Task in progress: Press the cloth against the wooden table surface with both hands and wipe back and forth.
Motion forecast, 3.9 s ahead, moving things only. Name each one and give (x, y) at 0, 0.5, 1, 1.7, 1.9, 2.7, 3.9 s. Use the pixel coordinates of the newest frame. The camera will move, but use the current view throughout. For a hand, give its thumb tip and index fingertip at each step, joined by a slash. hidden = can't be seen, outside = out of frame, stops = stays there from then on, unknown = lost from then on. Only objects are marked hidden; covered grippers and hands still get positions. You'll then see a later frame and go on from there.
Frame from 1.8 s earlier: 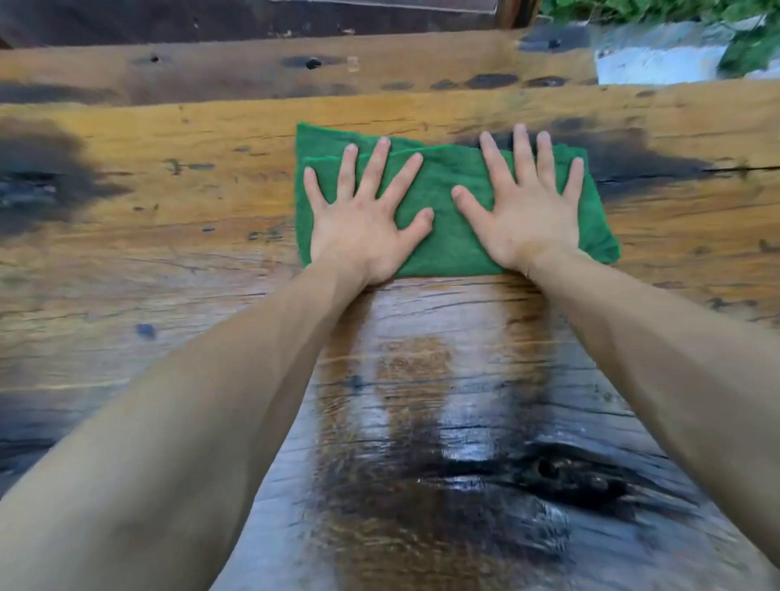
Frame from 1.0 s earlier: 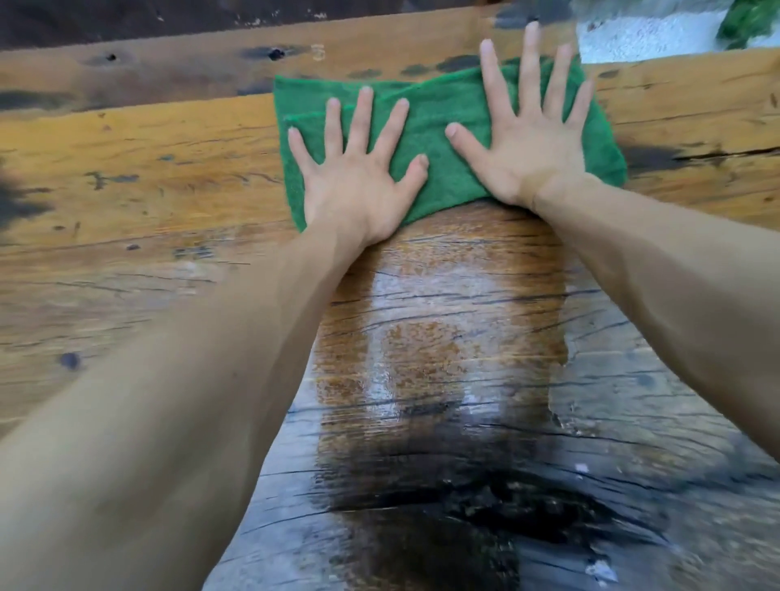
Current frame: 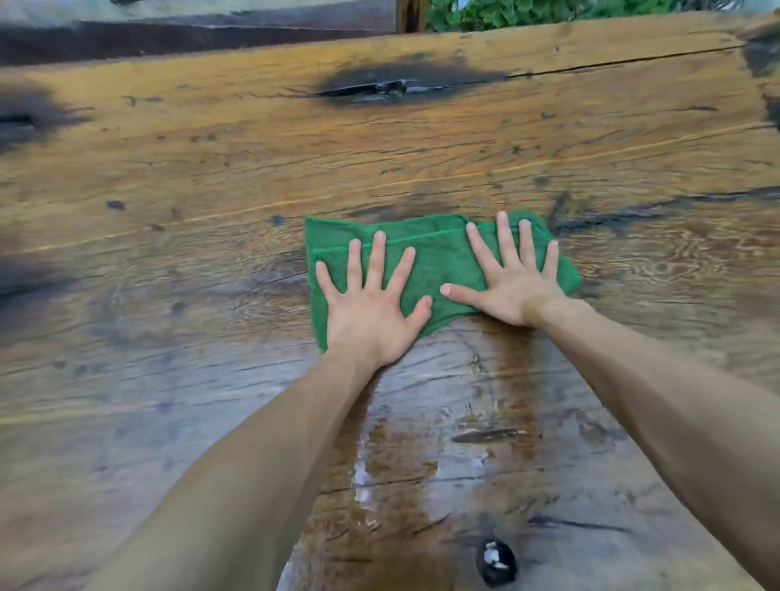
green cleaning cloth: (436, 271) (462, 420) outside (530, 476) (535, 407) (532, 160) (537, 78)
left hand: (430, 299)/(409, 249) (456, 458)/(430, 387) outside/(456, 548) (512, 509)/(482, 435) (521, 438)/(489, 375) (517, 161)/(498, 126) (533, 88)/(519, 60)
right hand: (440, 295)/(470, 233) (472, 452)/(501, 361) outside/(561, 523) (539, 479)/(571, 397) (540, 406)/(568, 333) (533, 148)/(553, 108) (544, 71)/(558, 43)

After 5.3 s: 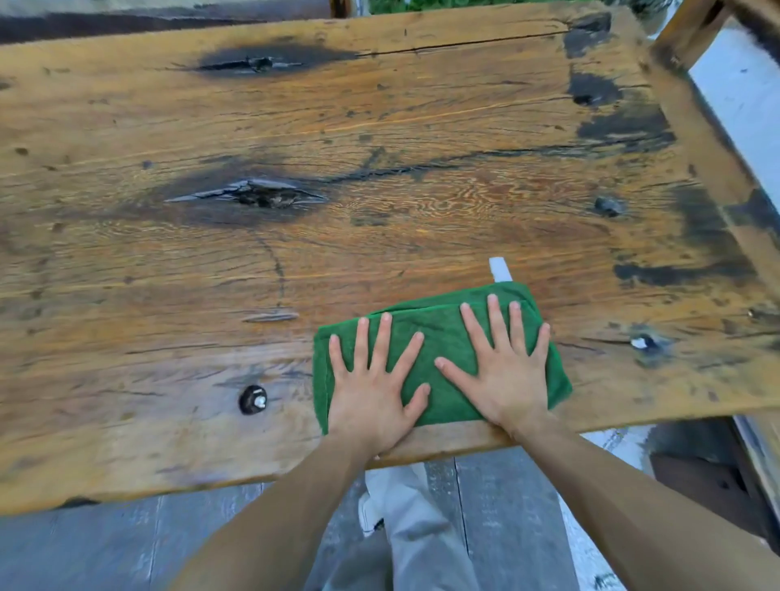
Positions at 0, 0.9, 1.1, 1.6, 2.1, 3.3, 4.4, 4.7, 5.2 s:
green cleaning cloth: (435, 357) (462, 376) (475, 332) (482, 212) (487, 108) (507, 42) (586, 247) (613, 314) (646, 381)
left hand: (426, 382)/(415, 332) (452, 395)/(441, 349) (464, 347)/(453, 305) (473, 223)/(464, 188) (480, 107)/(473, 81) (502, 50)/(491, 27) (583, 262)/(564, 223) (608, 339)/(588, 292) (642, 415)/(609, 365)
right hand: (441, 357)/(467, 305) (473, 365)/(496, 312) (482, 322)/(505, 275) (488, 207)/(508, 169) (492, 97)/(509, 69) (514, 39)/(525, 17) (595, 245)/(604, 205) (626, 320)/(633, 270) (671, 396)/(679, 339)

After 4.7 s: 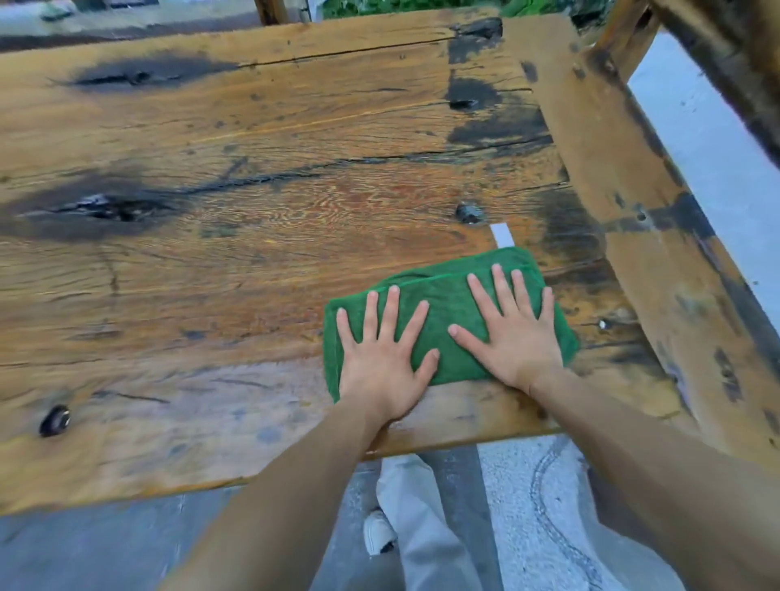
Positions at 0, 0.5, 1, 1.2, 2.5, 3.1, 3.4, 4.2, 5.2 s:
green cleaning cloth: (446, 325) (468, 396) (490, 364) (496, 321) (464, 119) (442, 56) (437, 37) (444, 41) (503, 217)
left hand: (436, 352)/(421, 302) (456, 434)/(439, 380) (480, 384)/(465, 338) (487, 342)/(471, 300) (453, 122)/(447, 98) (433, 49)/(428, 29) (428, 26)/(423, 9) (442, 45)/(430, 26) (505, 238)/(489, 201)
right hand: (455, 331)/(475, 278) (485, 413)/(507, 351) (504, 357)/(522, 303) (510, 316)/(522, 266) (474, 114)/(487, 82) (453, 42)/(464, 19) (451, 16)/outside (455, 31)/(464, 5) (519, 224)/(537, 185)

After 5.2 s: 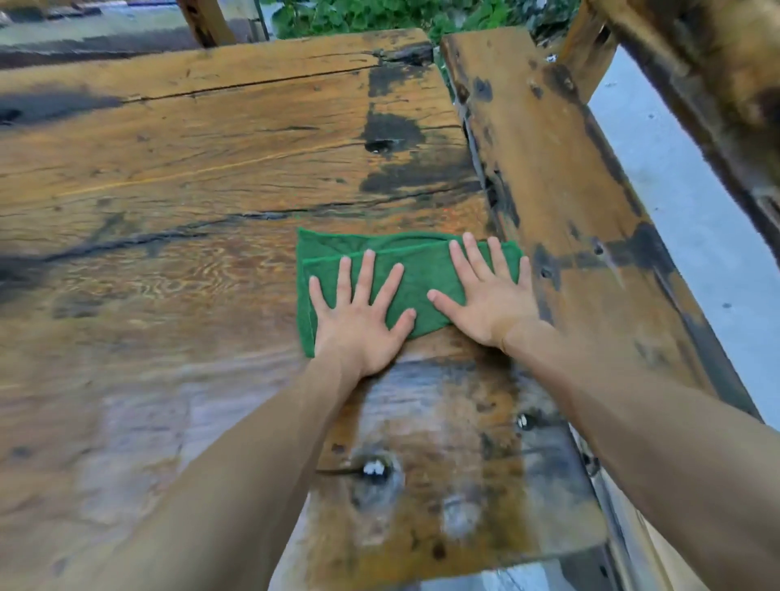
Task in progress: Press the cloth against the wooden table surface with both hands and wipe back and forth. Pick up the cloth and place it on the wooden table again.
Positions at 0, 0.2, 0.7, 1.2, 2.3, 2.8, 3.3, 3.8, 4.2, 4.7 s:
green cleaning cloth: (414, 284) (428, 355) (447, 492) (450, 522) (397, 315) (394, 320) (394, 321) (374, 312) (231, 279) hidden
left hand: (413, 312)/(398, 265) (427, 385)/(412, 330) (442, 531)/(425, 456) (440, 565)/(424, 485) (386, 332)/(370, 284) (294, 402)/(282, 376) (283, 406)/(290, 396) (210, 320)/(212, 319) outside unknown
right hand: (431, 294)/(456, 244) (447, 366)/(475, 308) (470, 506)/(498, 425) (470, 535)/(499, 447) (409, 311)/(428, 256) (489, 365)/(490, 348) (541, 374)/(521, 353) (495, 275)/(497, 269) (437, 86)/(461, 75) unknown

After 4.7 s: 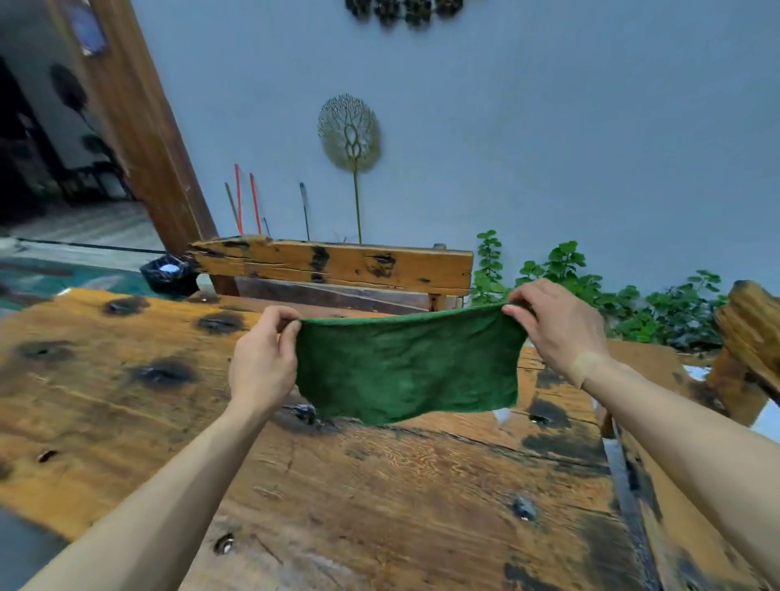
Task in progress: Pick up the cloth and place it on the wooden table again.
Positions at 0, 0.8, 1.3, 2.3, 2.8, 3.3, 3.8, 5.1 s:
green cleaning cloth: (409, 363) (335, 333) (133, 417) outside outside outside outside outside
left hand: (292, 322)/(296, 318) (194, 301)/(201, 298) outside outside outside outside outside outside
right hand: (507, 302)/(511, 302) (427, 254)/(432, 256) (230, 313)/(236, 314) outside outside outside outside outside

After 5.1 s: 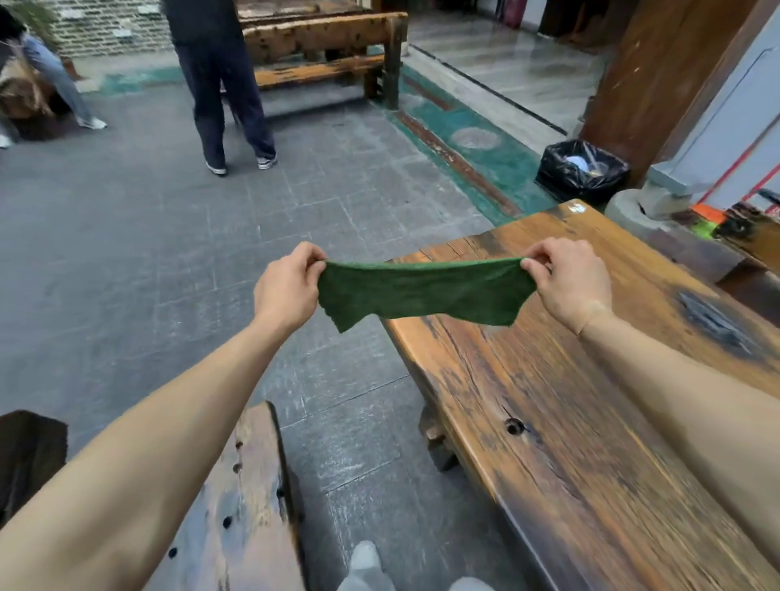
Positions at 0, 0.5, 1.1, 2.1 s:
green cleaning cloth: (425, 291) (469, 247) (511, 222) (480, 228)
left hand: (319, 256)/(324, 259) (393, 196)/(398, 198) (455, 168)/(457, 171) (451, 184)/(452, 187)
right hand: (529, 256)/(529, 259) (572, 227)/(574, 231) (606, 224)/(610, 230) (540, 259)/(543, 263)

